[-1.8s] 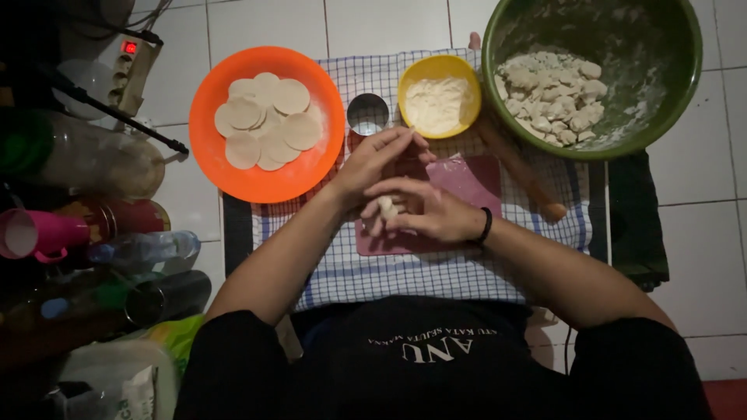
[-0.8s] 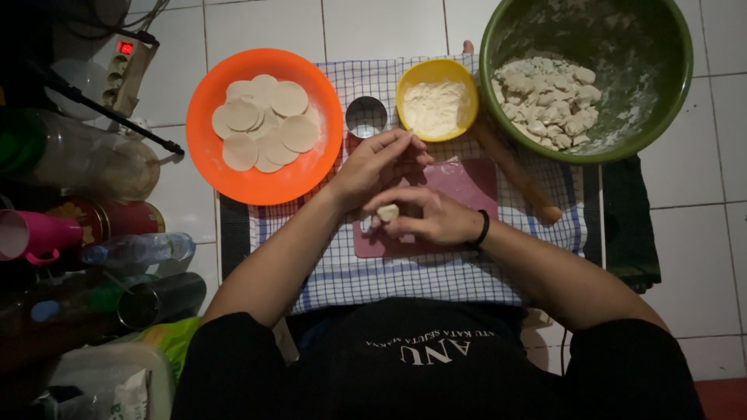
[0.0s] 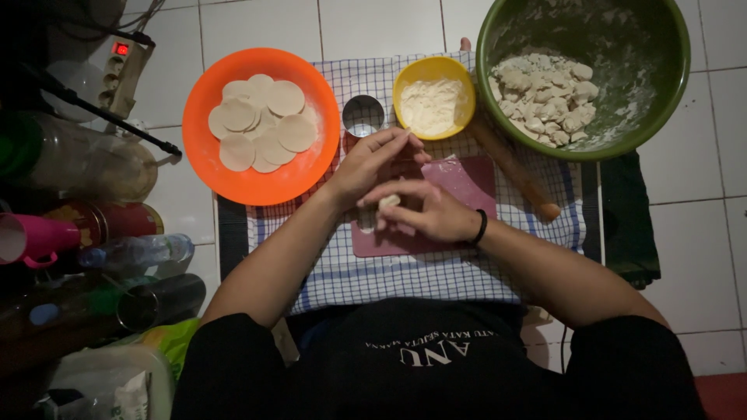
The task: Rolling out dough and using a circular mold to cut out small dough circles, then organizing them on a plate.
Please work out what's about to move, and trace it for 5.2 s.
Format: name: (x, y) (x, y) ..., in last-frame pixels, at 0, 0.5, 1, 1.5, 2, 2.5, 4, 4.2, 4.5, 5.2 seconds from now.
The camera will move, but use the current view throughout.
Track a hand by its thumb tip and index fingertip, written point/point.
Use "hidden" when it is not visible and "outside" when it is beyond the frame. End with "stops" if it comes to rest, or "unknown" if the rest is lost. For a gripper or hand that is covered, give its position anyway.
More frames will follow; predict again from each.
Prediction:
right hand: (385, 211)/(365, 200) (388, 218)/(379, 217) (400, 197)/(392, 219) (387, 213)/(378, 207) (382, 212)/(363, 206) (381, 217)/(364, 210) (385, 213)/(361, 197) (387, 224)/(372, 208) (386, 215)/(367, 201) (386, 207)/(372, 213)

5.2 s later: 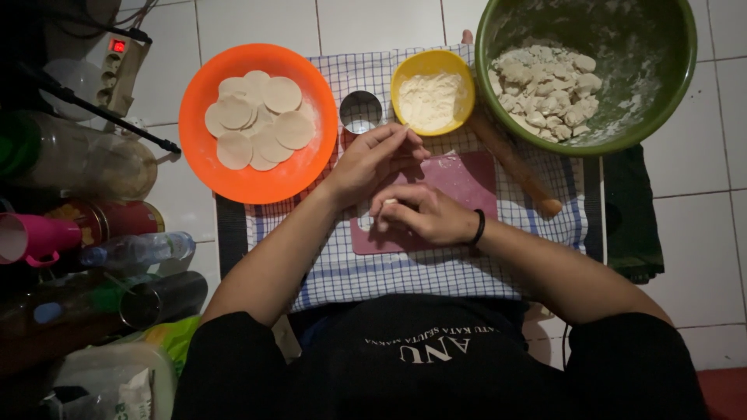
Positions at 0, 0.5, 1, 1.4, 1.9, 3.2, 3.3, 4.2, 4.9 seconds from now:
small white dough ball: (389, 204) (381, 207) (385, 209) (372, 213) (381, 207) (377, 215) stops
right hand: (384, 205)/(370, 211) (383, 220)/(363, 181) (383, 211)/(369, 213) (382, 209)/(355, 200) (385, 214)/(362, 197) (381, 225)/(362, 217) (379, 217)/(358, 212) (384, 225)/(363, 203) (382, 218)/(368, 212)

